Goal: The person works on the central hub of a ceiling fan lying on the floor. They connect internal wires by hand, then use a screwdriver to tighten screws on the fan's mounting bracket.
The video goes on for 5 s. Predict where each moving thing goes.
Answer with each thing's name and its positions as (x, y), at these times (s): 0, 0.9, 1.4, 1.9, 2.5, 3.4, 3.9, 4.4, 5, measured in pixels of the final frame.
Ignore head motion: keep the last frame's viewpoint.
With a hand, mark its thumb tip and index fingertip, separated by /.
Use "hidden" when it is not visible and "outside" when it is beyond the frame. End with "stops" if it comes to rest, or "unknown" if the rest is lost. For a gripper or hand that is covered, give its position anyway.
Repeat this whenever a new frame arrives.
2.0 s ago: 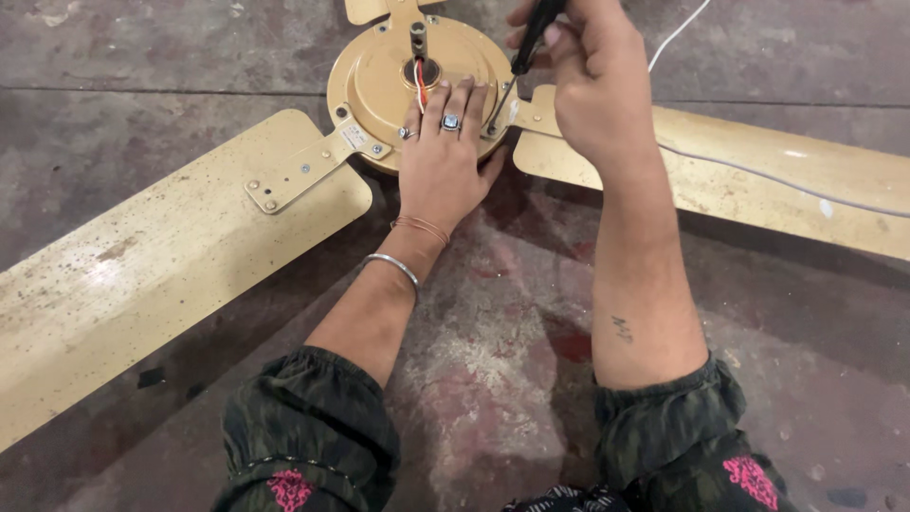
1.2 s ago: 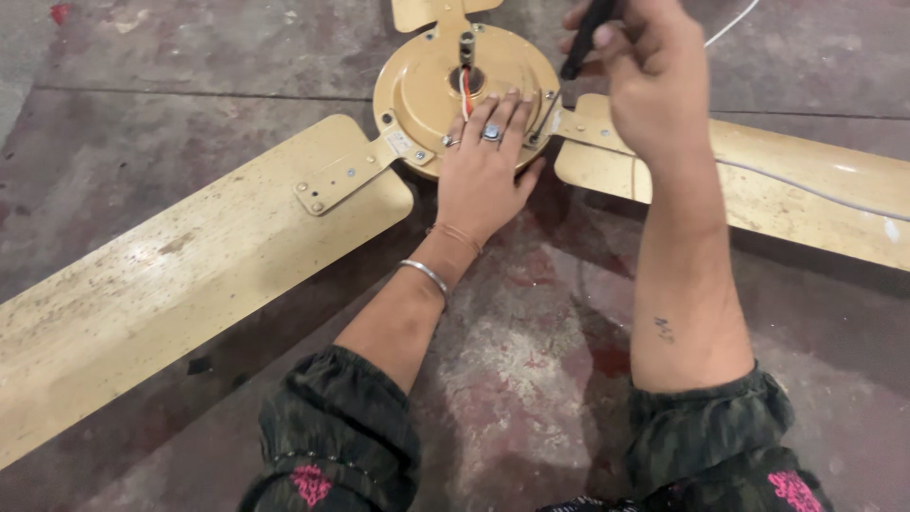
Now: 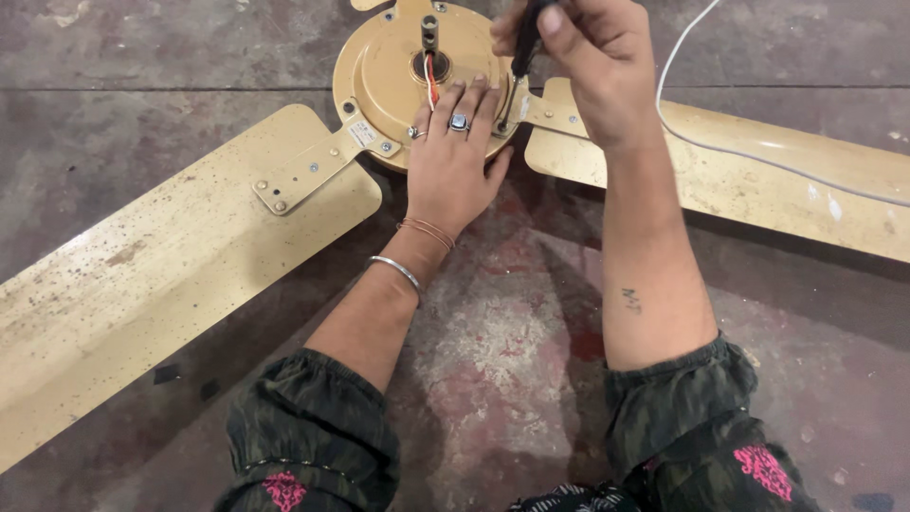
black-handled screwdriver: (523, 54) (530, 53) (529, 54) (524, 45) (509, 71) (496, 42) (508, 46) (508, 56) (509, 55)
left hand: (507, 152)/(492, 88) (504, 150)/(487, 81) (503, 146)/(485, 80) (514, 65)/(503, 11) (518, 34)/(508, 1) (510, 41)/outside (483, 47)/outside (489, 61)/outside (505, 48)/(483, 5)
right hand: (546, 23)/(526, 18) outside/(584, 39) (570, 2)/(562, 17) (548, 2)/outside (514, 1)/(528, 2) (501, 8)/outside outside (505, 9)/outside (495, 22)/outside

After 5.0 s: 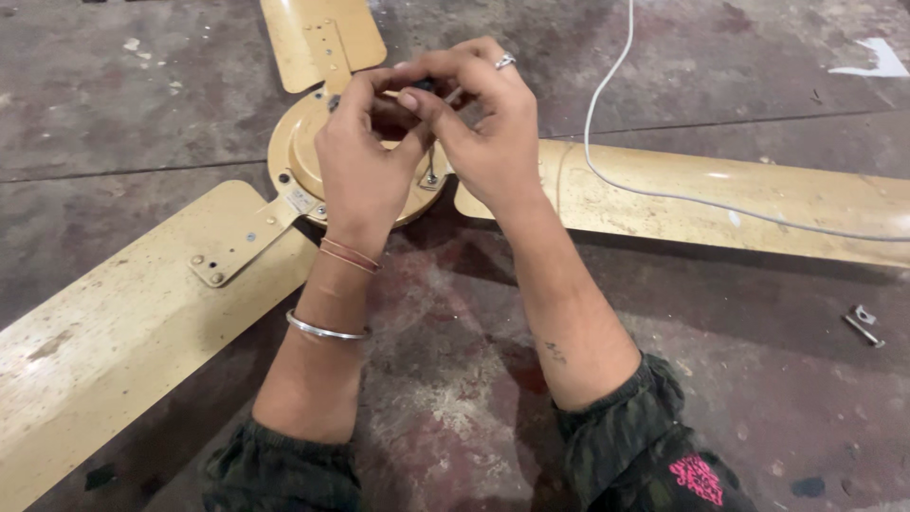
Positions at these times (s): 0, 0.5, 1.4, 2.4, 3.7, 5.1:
black-handled screwdriver: (428, 121) (424, 102) (426, 100) (420, 121) (436, 78) (427, 105)
left hand: (426, 114)/(401, 78) (422, 105)/(413, 65) (427, 114)/(414, 64) (424, 136)/(415, 78) (432, 122)/(419, 58) (427, 104)/(422, 67)
right hand: (410, 96)/(409, 66) (420, 79)/(415, 49) (434, 65)/(414, 47) (402, 98)/(394, 65) (425, 82)/(423, 55) (436, 70)/(436, 74)

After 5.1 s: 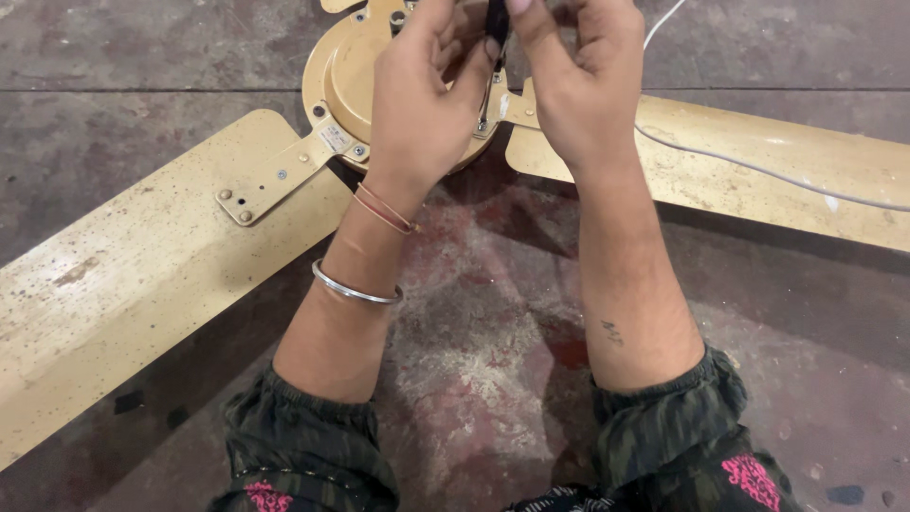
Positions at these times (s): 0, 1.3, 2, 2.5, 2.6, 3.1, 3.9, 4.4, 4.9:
black-handled screwdriver: (495, 40) (499, 38) (505, 32) (510, 33) (510, 28) (513, 36) (508, 38) (508, 40) (498, 46)
left hand: (494, 39)/outside (501, 46)/outside (496, 55)/outside (501, 43)/outside (505, 50)/outside (507, 53)/outside (501, 58)/outside (514, 63)/(496, 22) (505, 65)/(486, 4)
right hand: outside/(511, 0) outside (494, 5)/outside outside outside outside outside outside (507, 35)/outside

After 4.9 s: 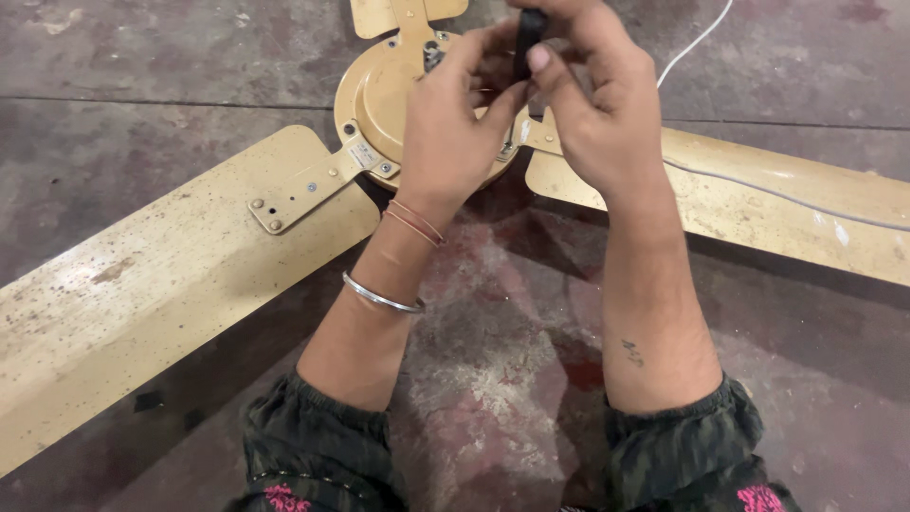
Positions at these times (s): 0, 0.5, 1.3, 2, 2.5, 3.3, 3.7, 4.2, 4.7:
black-handled screwdriver: (523, 64) (537, 64) (531, 63) (534, 72) (536, 66) (543, 65) (544, 64) (546, 68) (553, 70)
left hand: (528, 82)/(513, 23) (541, 96)/(532, 38) (488, 133)/(509, 94) stops
right hand: (534, 54)/(532, 12) (530, 48)/(573, 19) (551, 27)/(551, 5) (548, 26)/(552, 25) (553, 30)/(560, 30) (565, 15)/(572, 39) (563, 17)/(572, 47) (579, 7)/(589, 41) (576, 11)/(589, 21)

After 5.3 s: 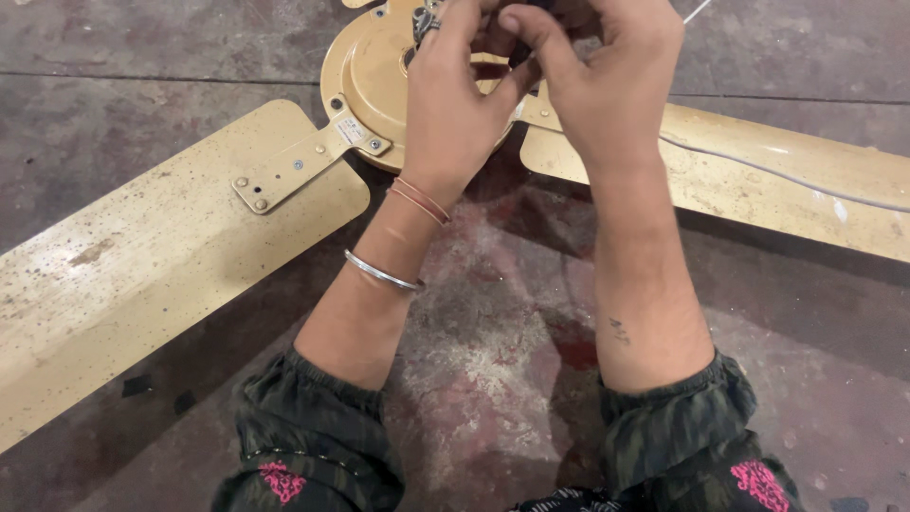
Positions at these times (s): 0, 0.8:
left hand: (536, 59)/outside (543, 62)/(515, 19)

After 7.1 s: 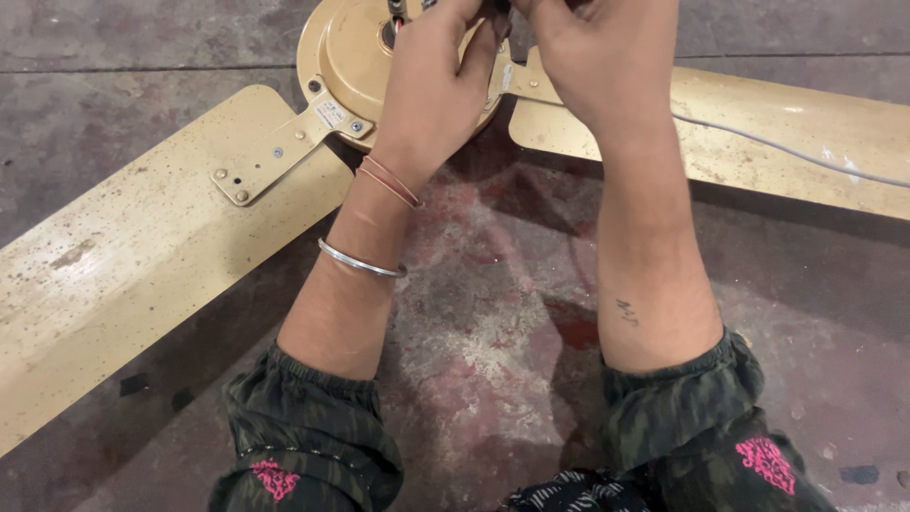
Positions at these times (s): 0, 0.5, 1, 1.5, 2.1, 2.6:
black-handled screwdriver: (499, 14) (490, 58) (486, 28) (492, 17) (496, 14) (493, 23)
left hand: (494, 26)/(496, 2) (499, 30)/(484, 12) (504, 41)/(475, 2) (488, 27)/outside (491, 37)/outside (504, 46)/outside

